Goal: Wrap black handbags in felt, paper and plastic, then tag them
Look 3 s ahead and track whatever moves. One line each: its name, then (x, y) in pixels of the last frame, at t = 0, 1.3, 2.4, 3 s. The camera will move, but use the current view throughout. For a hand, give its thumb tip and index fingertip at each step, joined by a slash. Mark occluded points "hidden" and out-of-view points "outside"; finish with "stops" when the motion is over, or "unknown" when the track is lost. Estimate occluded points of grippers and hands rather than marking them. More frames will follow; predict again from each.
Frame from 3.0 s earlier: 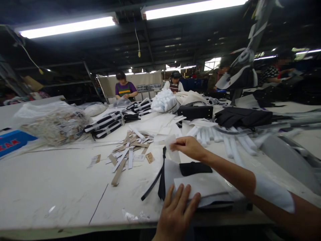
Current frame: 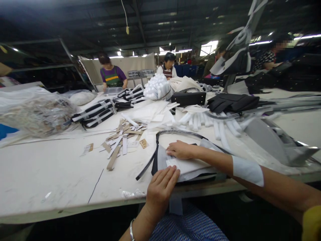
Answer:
translucent white paper strip: (175, 187) (180, 211) (177, 172) (178, 171)
right hand: (168, 154)/(167, 155) (195, 240)/(182, 236) (174, 162)/(173, 163) (173, 163)/(175, 161)

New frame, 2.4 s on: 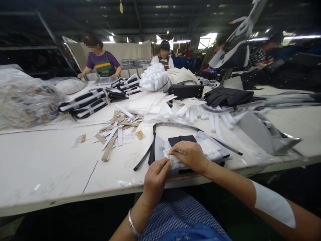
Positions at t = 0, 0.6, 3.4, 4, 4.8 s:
piece of clear tape: hidden hidden (301, 154) (176, 154) (169, 154)
right hand: (171, 151)/(171, 153) (170, 154)/(173, 151) (294, 160)/(293, 159) (178, 158)/(179, 157) (169, 156)/(169, 149)

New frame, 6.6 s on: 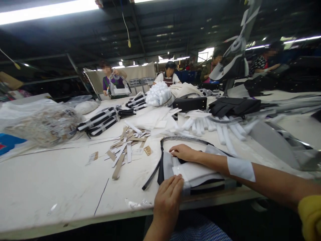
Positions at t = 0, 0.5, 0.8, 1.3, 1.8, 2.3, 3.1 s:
black handbag wrapped in white felt: (197, 171) (200, 170) (195, 162) (193, 169) (191, 180) (203, 184) (201, 183)
translucent white paper strip: (181, 175) (181, 178) (173, 177) hidden hidden hidden hidden
left hand: (177, 189)/(184, 180) (164, 166)/(160, 158) (162, 161)/(149, 148) (171, 153)/(173, 146) (179, 148)/(174, 157) (183, 148)/(177, 156) (167, 138)/(175, 147)
right hand: (172, 153)/(169, 153) (222, 153)/(222, 152) (221, 146)/(219, 138) (201, 155)/(187, 148) (208, 119)/(195, 122) (210, 131)/(197, 138) (209, 135)/(197, 135)

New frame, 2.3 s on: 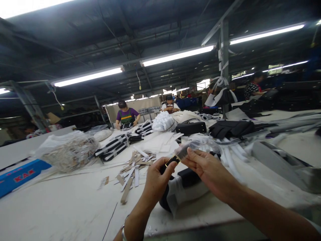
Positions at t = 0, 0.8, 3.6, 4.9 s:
left hand: (175, 162)/(173, 170) (164, 155)/(172, 162) (201, 161)/(202, 164) unknown

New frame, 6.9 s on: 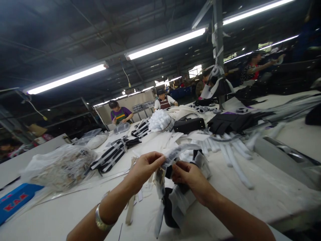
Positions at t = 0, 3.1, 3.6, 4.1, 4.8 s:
black handbag wrapped in white felt: (182, 193) hidden hidden hidden (194, 197)
coiled black strap in plastic: (171, 167) hidden hidden hidden (182, 162)
white and brown cardboard strip: hidden (315, 163) (312, 159) (318, 136) (191, 166)
right hand: (173, 166)/(168, 168) outside outside outside (196, 170)/(193, 171)

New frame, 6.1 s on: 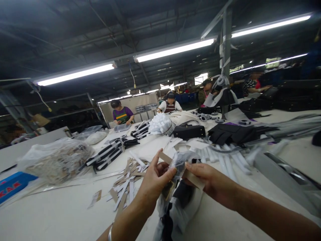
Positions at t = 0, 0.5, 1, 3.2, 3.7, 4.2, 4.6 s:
coiled black strap in plastic: (181, 164) (183, 164) (184, 162) hidden hidden hidden (175, 171)
white and brown cardboard strip: (181, 169) (170, 162) (179, 169) hidden hidden hidden (173, 173)
piece of clear tape: hidden hidden hidden hidden outside (288, 198) (178, 183)
left hand: (178, 166)/(163, 150) (179, 168)/(175, 168) (180, 173)/(181, 168) unknown
right hand: (186, 163)/(178, 169) (182, 171)/(176, 170) (183, 166)/(177, 170) (305, 176)/(310, 183) outside (290, 196)/(287, 198) (184, 183)/(180, 188)

